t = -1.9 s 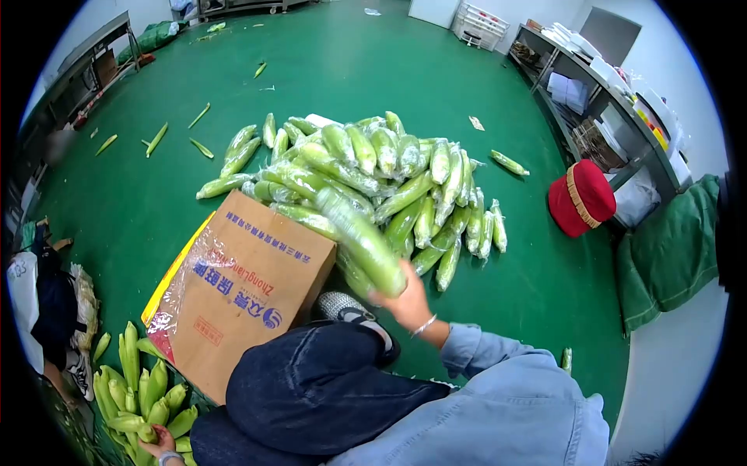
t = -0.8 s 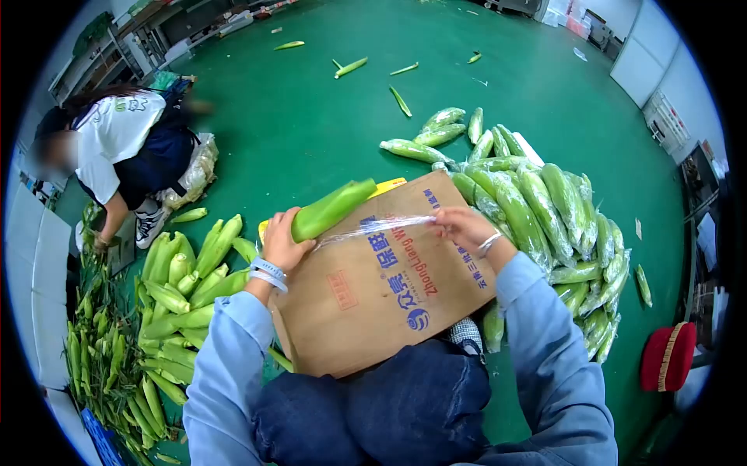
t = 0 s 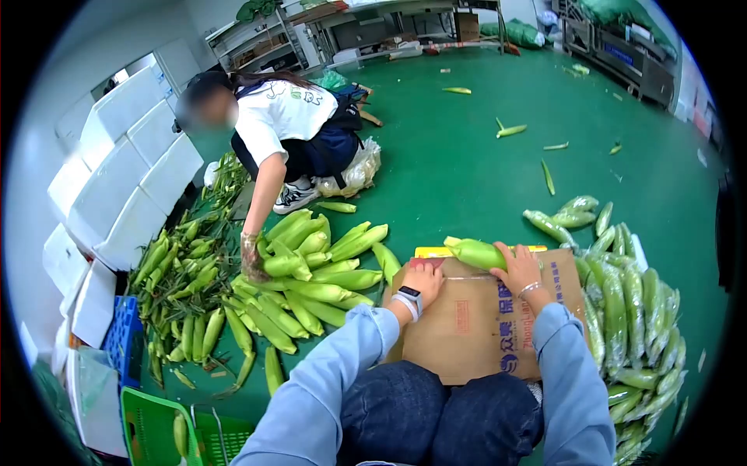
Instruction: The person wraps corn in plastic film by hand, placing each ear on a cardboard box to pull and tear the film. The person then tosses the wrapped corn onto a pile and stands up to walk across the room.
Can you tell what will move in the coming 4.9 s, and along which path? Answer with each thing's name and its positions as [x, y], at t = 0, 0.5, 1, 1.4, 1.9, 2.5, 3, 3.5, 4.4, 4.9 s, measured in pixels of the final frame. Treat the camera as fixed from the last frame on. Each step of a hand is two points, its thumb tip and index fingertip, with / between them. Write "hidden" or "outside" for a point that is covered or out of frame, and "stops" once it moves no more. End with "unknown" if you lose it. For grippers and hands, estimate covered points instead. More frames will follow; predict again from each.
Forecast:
ear of corn in green husk: [481, 254] [474, 360] [508, 319] [498, 279] [403, 361] [434, 253] [469, 283] [492, 360] [640, 307] hidden
left hand: [440, 284]/[431, 273] [405, 358]/[407, 363] [496, 326]/[495, 303] [501, 303]/[518, 272] [406, 365]/[417, 358] [423, 237]/[445, 227] [423, 259]/[419, 267] [469, 369]/[488, 344] [320, 314]/[296, 327] [303, 341]/[317, 336]
right hand: [493, 274]/[499, 246] [499, 376]/[500, 348] [500, 276]/[504, 262] [517, 265]/[517, 255] [521, 267]/[520, 269] [442, 302]/[428, 299] [508, 296]/[503, 271] [517, 362]/[522, 345] [620, 329]/[638, 312] [531, 290]/[547, 283]

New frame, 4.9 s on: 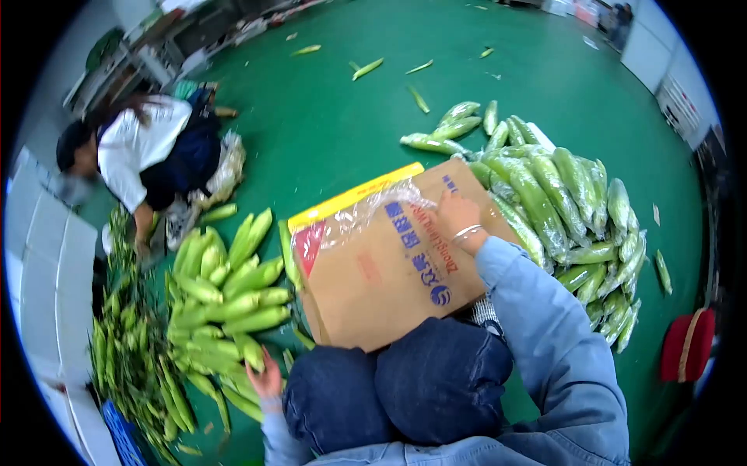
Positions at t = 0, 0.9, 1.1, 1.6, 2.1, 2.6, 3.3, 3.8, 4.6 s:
ear of corn in green husk: [250, 353] [374, 208] [369, 212] [390, 227] [389, 301] [385, 229] [291, 330] [304, 260] [341, 307]
left hand: [245, 360]/[255, 348] [352, 228]/[354, 197] [351, 235]/[340, 209] [316, 284]/[309, 284] [371, 310]/[369, 314] [389, 257]/[383, 208] [275, 347]/[289, 334] [267, 240]/[292, 214] [347, 310]/[362, 296]
right hand: [430, 214]/[445, 200] [393, 184]/[389, 180] [368, 225]/[361, 190] [399, 238]/[391, 206] [388, 286]/[376, 267] [376, 195]/[376, 183] [391, 220]/[390, 214] [337, 300]/[320, 287] [383, 278]/[357, 272]

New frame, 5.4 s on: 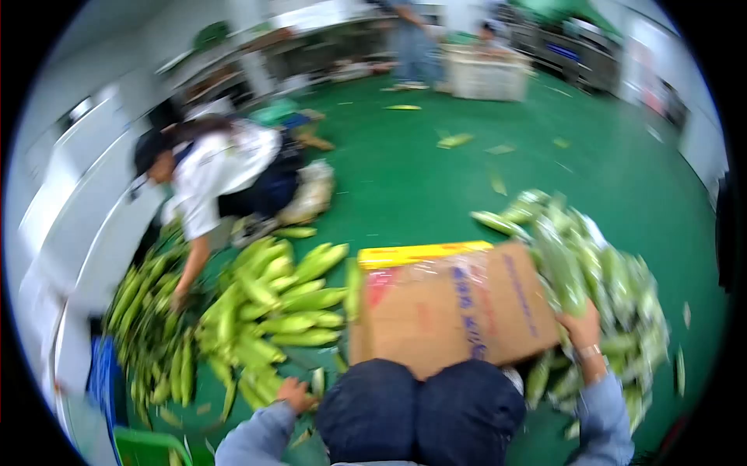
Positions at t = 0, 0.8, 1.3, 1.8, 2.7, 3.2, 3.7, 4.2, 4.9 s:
ear of corn in green husk: [560, 270] [656, 325] stops
ear of corn in green husk: hidden [276, 262] [416, 224] [441, 263] [440, 289] [442, 329] [448, 282] [364, 360] [339, 291]
left hand: [310, 397]/[303, 386] [271, 296]/[267, 285] [405, 254]/[394, 239] [420, 277]/[419, 255] [367, 329]/[364, 329] [435, 349]/[431, 340] [445, 301]/[441, 275] [369, 361]/[378, 359] [322, 280]/[329, 260]
right hand: [557, 316]/[566, 299] [632, 346]/[653, 345] [536, 319]/[547, 312] [519, 272]/[513, 276] [451, 296]/[450, 277] [430, 309]/[423, 290] [453, 260]/[457, 254] [453, 279]/[456, 271] [363, 340]/[358, 333]

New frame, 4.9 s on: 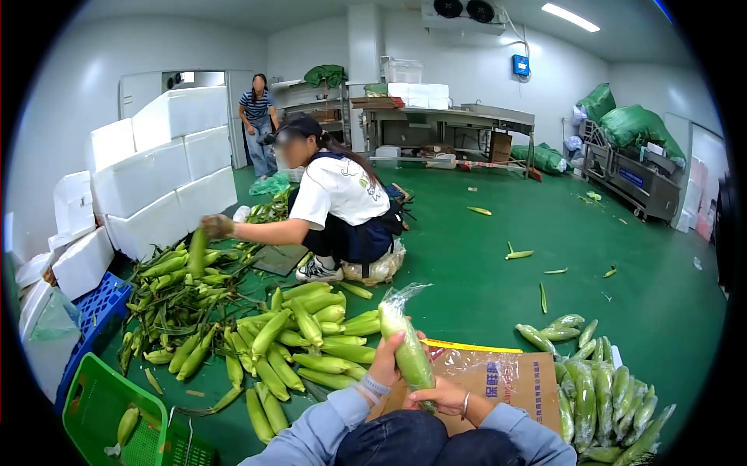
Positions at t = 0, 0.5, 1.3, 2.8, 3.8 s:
ear of corn in green husk: [407, 347] [418, 373] [417, 362] [468, 388] outside
left hand: [402, 333]/[408, 321] [396, 353]/[387, 363] [357, 402]/[358, 406] [343, 369]/[340, 359] [425, 343]/[421, 337]
right hand: [411, 391]/[405, 387] [450, 366]/[446, 360] [437, 390]/[443, 378] [465, 424]/[477, 407] outside

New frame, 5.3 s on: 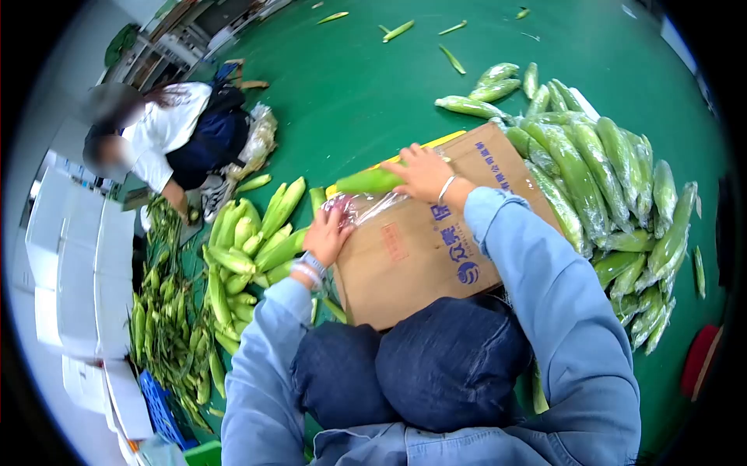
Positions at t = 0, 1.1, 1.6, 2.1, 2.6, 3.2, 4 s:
ear of corn in green husk: [376, 181] [392, 197] [365, 317] [310, 273] [363, 212] [392, 291] hidden
left hand: [351, 229]/[340, 217] [415, 224]/[398, 174] [343, 325]/[376, 304] [290, 245]/[337, 239] [300, 191]/[290, 209] [398, 296]/[397, 282] [297, 350]/[275, 357]
right hand: [399, 191]/[385, 164] [392, 158]/[398, 147] [425, 186]/[425, 178] [363, 287]/[347, 252] [417, 219]/[414, 203] [423, 291]/[400, 260] [567, 334]/[577, 331]

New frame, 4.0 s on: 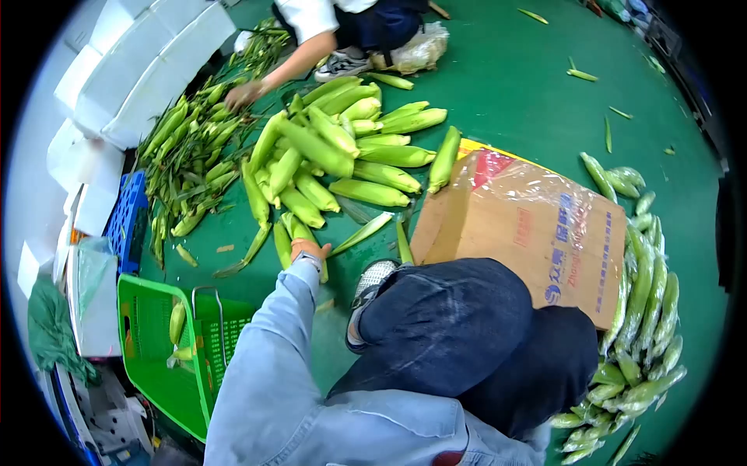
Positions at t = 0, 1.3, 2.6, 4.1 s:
ear of corn in green husk: [306, 245] [547, 185] [556, 202] [554, 194]
left hand: [328, 249]/[299, 241] [523, 195]/[531, 171] [545, 231]/[565, 194] [487, 137]/[476, 147]
right hand: [544, 397]/[550, 401] [544, 196]/[558, 168] [571, 179]/[576, 174] [636, 226]/[635, 216]

